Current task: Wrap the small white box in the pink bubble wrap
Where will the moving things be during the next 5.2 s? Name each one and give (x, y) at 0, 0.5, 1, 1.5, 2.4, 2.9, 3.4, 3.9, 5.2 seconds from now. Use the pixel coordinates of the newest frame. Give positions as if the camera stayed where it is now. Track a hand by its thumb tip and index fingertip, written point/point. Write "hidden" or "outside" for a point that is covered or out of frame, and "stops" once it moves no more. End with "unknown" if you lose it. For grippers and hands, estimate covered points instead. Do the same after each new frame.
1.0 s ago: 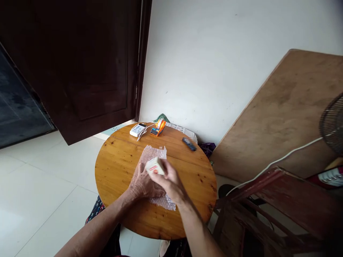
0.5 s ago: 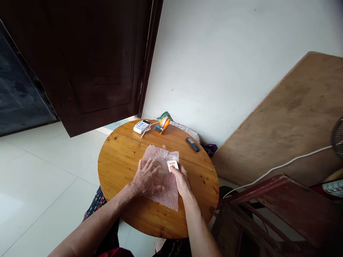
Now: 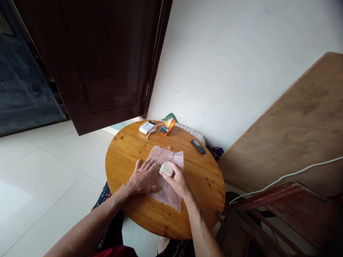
small white box: (167, 169) (164, 171) (165, 172) (166, 171) (165, 175) (164, 176) (164, 176) (164, 176) hidden
pink bubble wrap sheet: (165, 176) (165, 176) (164, 178) (168, 166) (167, 169) (167, 170) (165, 170) (165, 169) (167, 168)
left hand: (160, 190)/(157, 165) (159, 189)/(157, 165) (145, 195)/(149, 195) (153, 173)/(155, 175) (163, 171)/(160, 171) (160, 174)/(159, 172) (160, 175)/(158, 173) (158, 174)/(159, 170) (158, 170)/(157, 172)
right hand: (165, 175)/(165, 164) (164, 177)/(166, 164) (165, 177)/(168, 164) (174, 181)/(174, 166) (170, 173)/(173, 177) (169, 174)/(172, 179) (170, 174)/(171, 178) (171, 174)/(169, 174) (159, 179)/(159, 178)

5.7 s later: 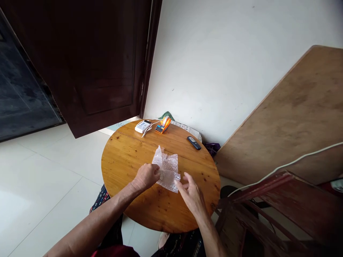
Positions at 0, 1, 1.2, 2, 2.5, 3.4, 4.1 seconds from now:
left hand: (156, 174)/(157, 177) (161, 175)/(160, 176) (160, 176)/(161, 174) (159, 176)/(163, 165) (159, 177)/(166, 167) (160, 178)/(167, 170) (158, 175)/(161, 169)
right hand: (175, 179)/(180, 172) (163, 166)/(169, 161) (164, 167)/(168, 162) (171, 163)/(163, 161) (163, 158)/(161, 159) (164, 155)/(168, 157) (165, 157)/(168, 159)

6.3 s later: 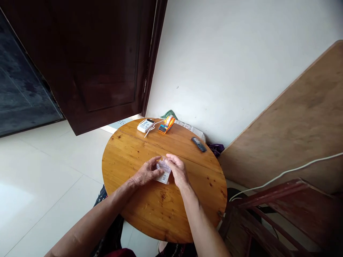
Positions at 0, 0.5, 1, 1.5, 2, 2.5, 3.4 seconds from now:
left hand: (163, 171)/(162, 158) (163, 168)/(159, 155) (162, 169)/(162, 163) (160, 175)/(164, 167) stops
right hand: (164, 159)/(166, 155) (166, 159)/(166, 155) (166, 159)/(168, 152) (168, 159)/(169, 153) (169, 158)/(168, 156) (170, 166)/(165, 163) (173, 173)/(165, 167)

